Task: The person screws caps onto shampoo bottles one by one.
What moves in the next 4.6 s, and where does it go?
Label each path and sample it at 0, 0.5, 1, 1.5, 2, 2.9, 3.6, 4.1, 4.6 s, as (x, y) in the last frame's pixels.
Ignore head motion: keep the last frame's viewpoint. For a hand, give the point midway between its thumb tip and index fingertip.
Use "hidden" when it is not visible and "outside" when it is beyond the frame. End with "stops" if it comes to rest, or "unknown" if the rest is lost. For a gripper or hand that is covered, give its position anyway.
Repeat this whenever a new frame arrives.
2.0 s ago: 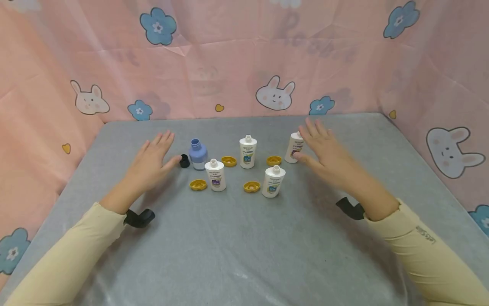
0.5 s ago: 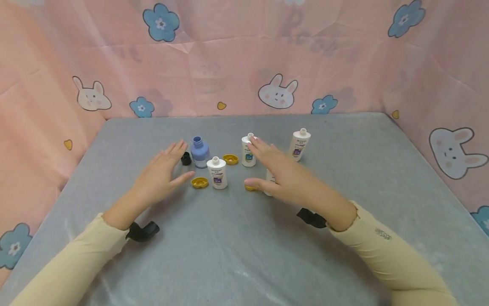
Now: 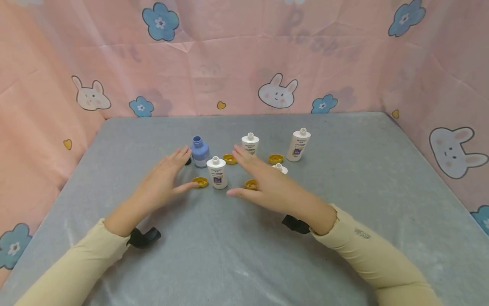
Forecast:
white shampoo bottle with purple label: (217, 173) (217, 173) (217, 173) (217, 173) (217, 174) (218, 175) (229, 178) (231, 177) (233, 176)
gold oval bottle cap: (200, 182) (200, 182) (200, 182) (200, 182) (200, 182) (196, 177) (200, 155) (206, 155) (208, 154)
left hand: (202, 168) (207, 175) (207, 178) (210, 181) (212, 181) (209, 177) (211, 157) (216, 155) (218, 152)
right hand: (237, 171) (229, 173) (227, 173) (226, 174) (226, 170) (223, 174) (233, 176) (234, 175) (237, 174)

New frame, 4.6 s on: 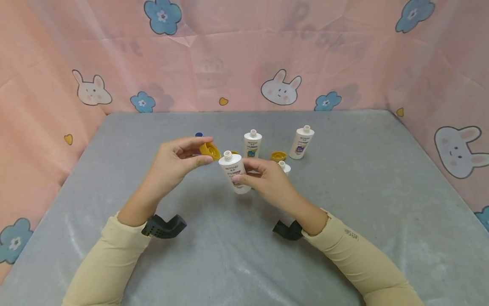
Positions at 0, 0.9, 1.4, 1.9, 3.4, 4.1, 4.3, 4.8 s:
white shampoo bottle with purple label: (235, 173) (234, 179) (235, 183) (234, 189) (236, 184) stops
gold oval bottle cap: (210, 151) (210, 154) (216, 163) (216, 171) (218, 164) stops
left hand: (221, 150) (218, 152) (222, 160) (223, 169) (228, 164) stops
right hand: (239, 172) (238, 176) (235, 181) (234, 185) (235, 180) stops

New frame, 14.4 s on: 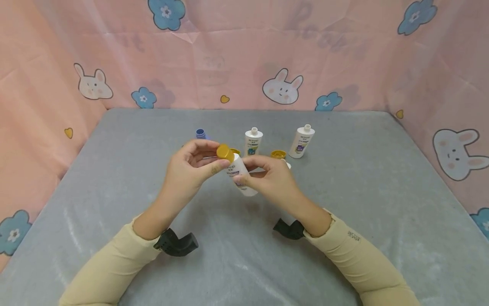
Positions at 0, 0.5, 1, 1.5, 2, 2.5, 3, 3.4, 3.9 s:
white shampoo bottle with purple label: (241, 175) (240, 177) (241, 178) (242, 177) (241, 178) (241, 178) (240, 182) (238, 187) (238, 177)

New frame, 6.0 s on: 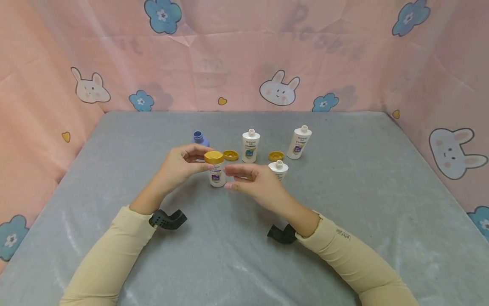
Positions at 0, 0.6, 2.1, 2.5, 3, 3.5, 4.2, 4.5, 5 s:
gold oval bottle cap: (253, 181) (253, 181) (253, 181) (253, 181) (253, 181) (256, 183) (253, 164) (250, 159) (250, 160)
left hand: (222, 160) (222, 159) (270, 173) (267, 177) (263, 180) (265, 183) (261, 166) (259, 160) (255, 162)
right hand: (232, 176) (242, 166) (291, 156) (287, 165) (282, 172) (281, 173) (283, 165) (283, 168) (279, 171)

